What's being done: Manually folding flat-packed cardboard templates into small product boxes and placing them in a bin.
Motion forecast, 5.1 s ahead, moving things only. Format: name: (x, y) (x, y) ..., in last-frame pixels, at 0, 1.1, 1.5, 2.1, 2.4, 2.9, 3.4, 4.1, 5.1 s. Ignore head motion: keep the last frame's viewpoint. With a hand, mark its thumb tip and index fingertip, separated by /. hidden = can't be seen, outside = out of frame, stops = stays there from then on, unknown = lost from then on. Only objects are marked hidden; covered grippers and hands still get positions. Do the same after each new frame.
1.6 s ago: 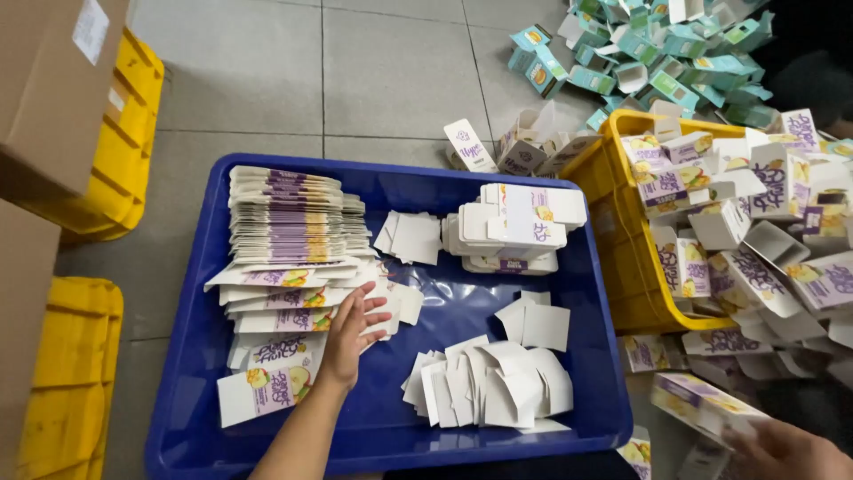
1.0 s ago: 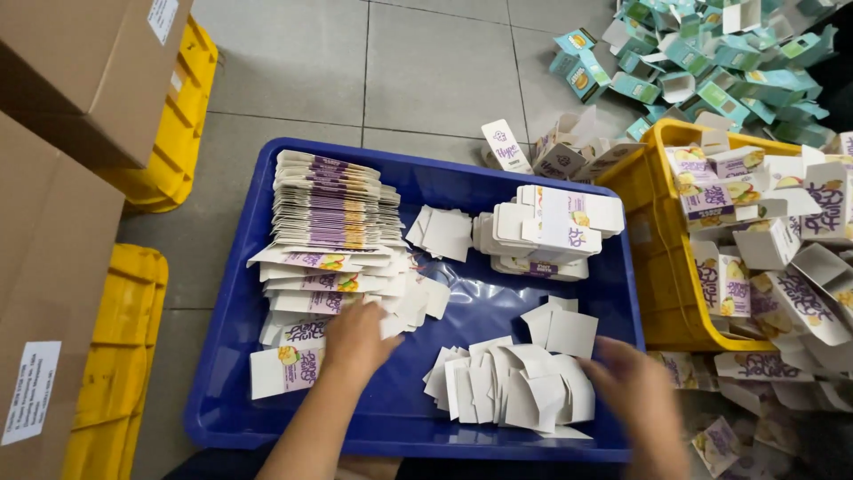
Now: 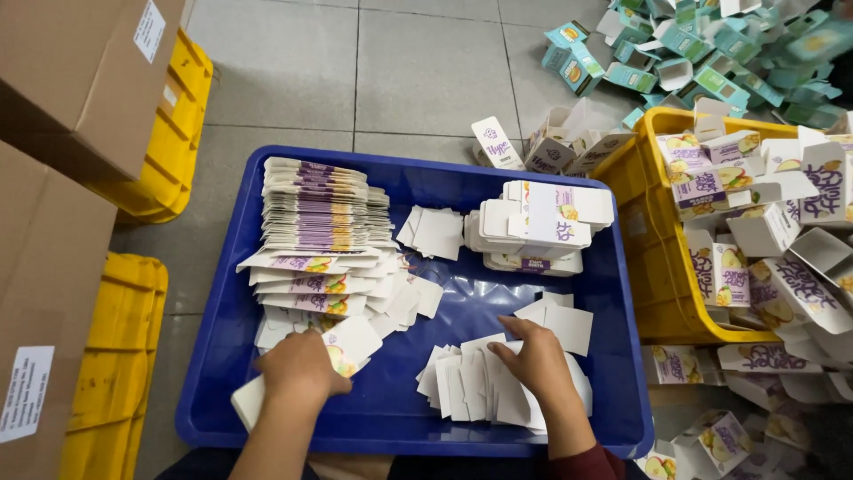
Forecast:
white and purple fruit-print carton: (317, 367) (443, 319) (411, 332) (429, 346) (424, 359) (415, 367) (408, 381) stops
left hand: (349, 391)/(317, 357) (410, 333)/(451, 321) (398, 314)/(411, 304) (417, 319)/(425, 289) (425, 329)/(422, 312) (424, 340)/(420, 325) (429, 359)/(432, 338) (434, 356)/(433, 316) (434, 349)/(442, 305)
right hand: (491, 348)/(501, 316) (456, 349)/(451, 314) (482, 362)/(476, 296) (449, 348)/(467, 295) (436, 357)/(454, 306) (460, 340)/(451, 332) (473, 334)/(455, 321) (458, 340)/(447, 329) (463, 340)/(447, 323)

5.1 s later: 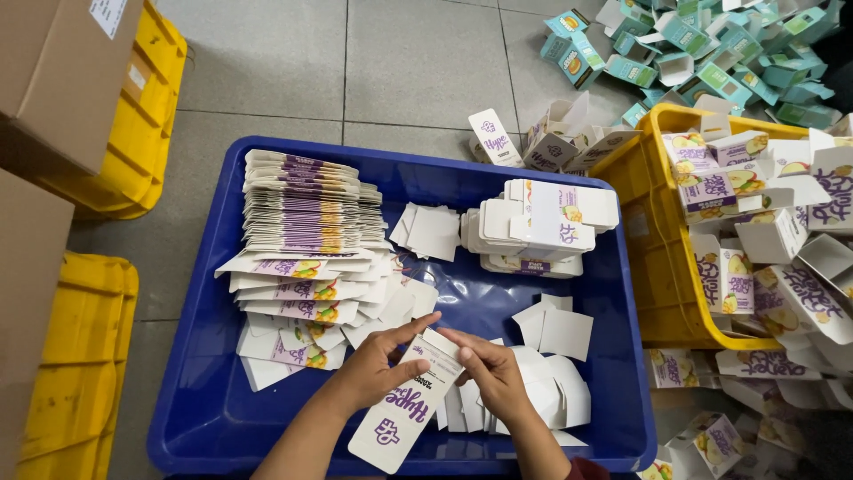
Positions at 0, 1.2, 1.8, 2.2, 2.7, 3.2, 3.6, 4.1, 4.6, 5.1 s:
white and purple fruit-print carton: (408, 399) (413, 399) (418, 398) (419, 396) (457, 331) (393, 288) (405, 309) (434, 354) (432, 359) (411, 330)
white cardboard insert: hidden hidden hidden hidden hidden (521, 360) (526, 342) (484, 333) (474, 360) (453, 356)
left hand: (431, 363)/(439, 313) (431, 360)/(443, 320) (428, 343)/(429, 336) (425, 346)/(426, 329) (441, 411)/(427, 295) (402, 326)/(380, 286) (411, 350)/(400, 308) (421, 383)/(434, 351) (409, 388)/(427, 357) (395, 348)/(408, 327)
right hand: (461, 350)/(444, 332) (446, 383)/(445, 328) (452, 363)/(450, 342) (472, 353)/(458, 323) (458, 365)/(457, 331) (504, 381)/(518, 330) (536, 348)/(535, 342) (474, 342)/(498, 295) (466, 349)/(463, 352) (441, 389)/(452, 333)

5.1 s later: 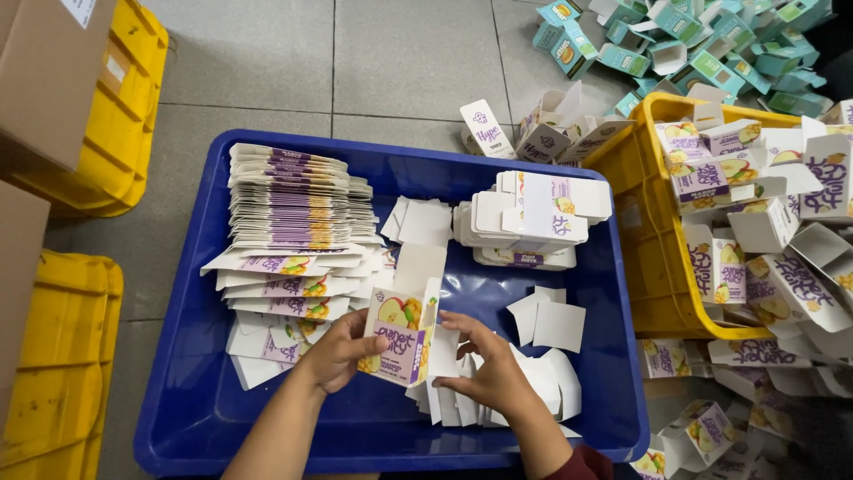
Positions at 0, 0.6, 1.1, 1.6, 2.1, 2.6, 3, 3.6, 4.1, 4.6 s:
white and purple fruit-print carton: (403, 324) (416, 336) (408, 317) (434, 351) (431, 338) (415, 345) (417, 347) (426, 360) (435, 369) (431, 355)
white cardboard insert: (445, 349) (452, 355) (481, 326) (493, 354) (483, 346) (471, 350) hidden hidden hidden hidden
left hand: (387, 343)/(399, 321) (399, 369)/(411, 339) (409, 338)/(385, 290) (427, 363)/(408, 306) (427, 369)/(373, 279) (413, 366)/(401, 301) (419, 373)/(405, 301) (423, 374)/(414, 308) (430, 381)/(423, 329) (426, 382)/(415, 321)
right hand: (434, 382)/(443, 327) (432, 382)/(436, 336) (504, 333)/(482, 319) (467, 349)/(459, 343) (460, 364)/(475, 325) (452, 376)/(458, 341) (447, 378)/(458, 351) (457, 365)/(479, 354) (451, 366)/(489, 369) (459, 359)/(477, 356)

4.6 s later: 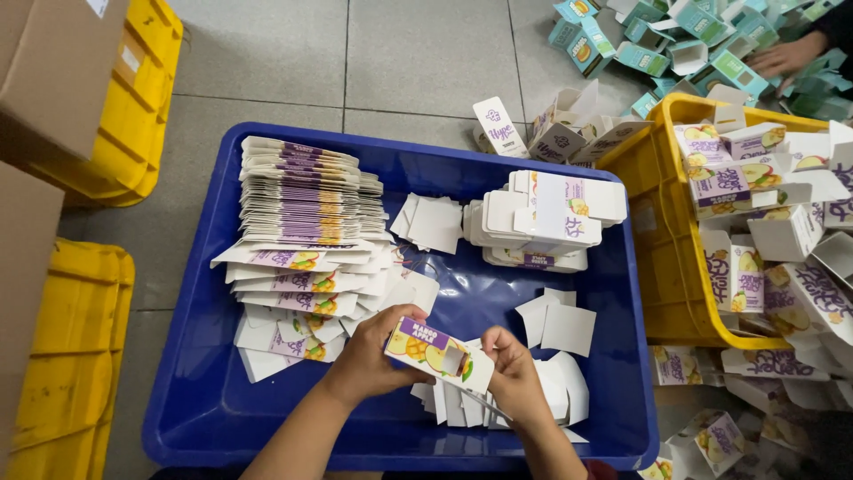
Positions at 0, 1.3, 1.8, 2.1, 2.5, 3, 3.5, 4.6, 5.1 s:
white and purple fruit-print carton: (283, 259) (290, 257) (364, 280) (419, 310) (427, 308) (402, 327) (392, 380) (424, 338) (418, 363)
left hand: (434, 382)/(424, 320) (295, 268)/(298, 257) (313, 288)/(316, 272) (391, 305)/(395, 296) (402, 327)/(388, 269) (376, 346)/(379, 269) (360, 332)/(408, 313) (418, 331)/(406, 272) (427, 346)/(427, 314)

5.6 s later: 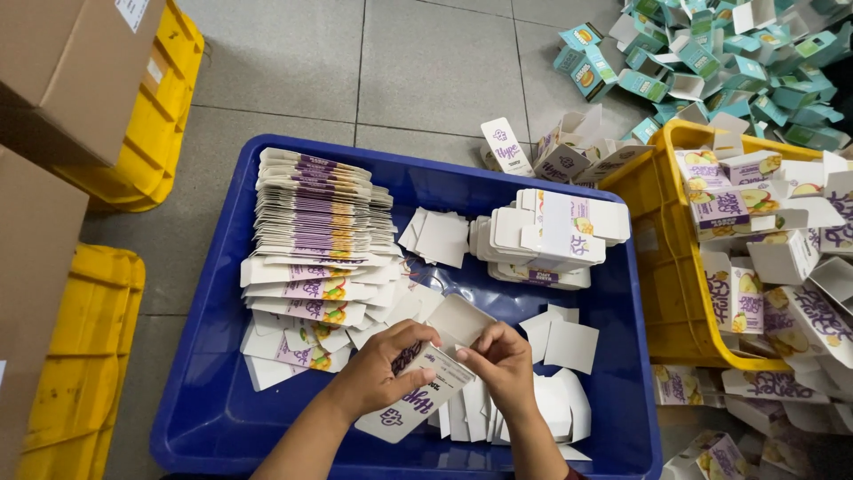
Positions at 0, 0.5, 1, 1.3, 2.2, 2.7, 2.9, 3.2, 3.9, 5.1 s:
white and purple fruit-print carton: (424, 373) (423, 376) (415, 375) (415, 375) (415, 378) (416, 384) (412, 384) (397, 364) (394, 308) (427, 360)
left hand: (434, 374)/(438, 349) (435, 371)/(450, 340) (429, 366)/(423, 301) (431, 367)/(434, 312) (430, 362)/(441, 321) (425, 353)/(430, 324) (426, 355)/(426, 332) (398, 320)/(397, 316) (410, 341)/(393, 311) (425, 399)/(441, 358)
right hand: (460, 352)/(480, 355) (496, 338)/(501, 321) (470, 351)/(465, 337) (469, 347)/(464, 335) (471, 344)/(457, 329) (438, 372)/(448, 337) (438, 369)/(444, 340) (440, 379)/(425, 341) (515, 364)/(521, 322) (475, 336)/(484, 317)

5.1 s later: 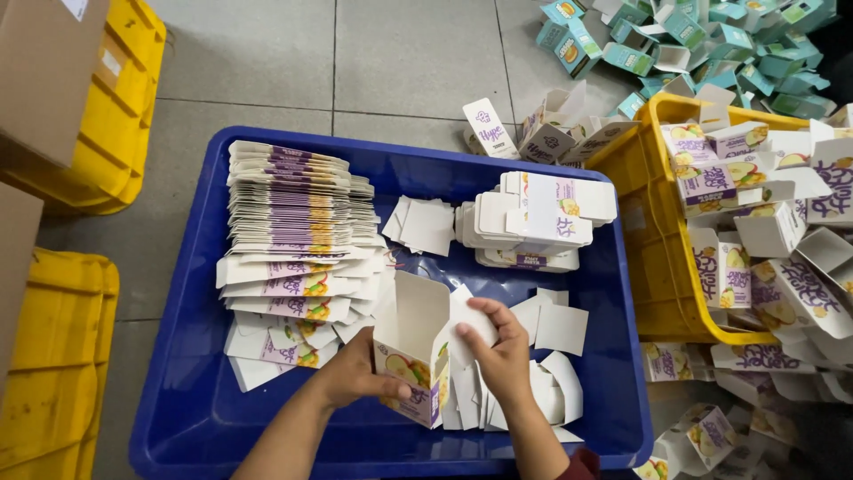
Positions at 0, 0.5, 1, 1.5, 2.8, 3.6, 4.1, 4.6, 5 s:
white and purple fruit-print carton: (412, 353) (419, 353) (420, 350) (407, 334) (407, 327) (410, 347) (413, 349) stops
white cardboard insert: (468, 324) (462, 346) (464, 340) (459, 331) (458, 328) (459, 335) (457, 343) (456, 349) hidden
left hand: (410, 393)/(426, 349) (415, 403)/(426, 354) (417, 393)/(425, 350) (409, 369)/(414, 330) (391, 333)/(384, 302) (402, 336)/(402, 317) (404, 334)/(403, 318) (400, 323)/(402, 320) (398, 321)/(397, 315)
right hand: (461, 325)/(470, 306) (442, 339)/(437, 329) (452, 336)/(461, 313) (442, 339)/(446, 311) (470, 340)/(473, 321) (455, 373)/(440, 350) (449, 354)/(442, 355) (445, 367)/(442, 367) (438, 377)/(431, 375)

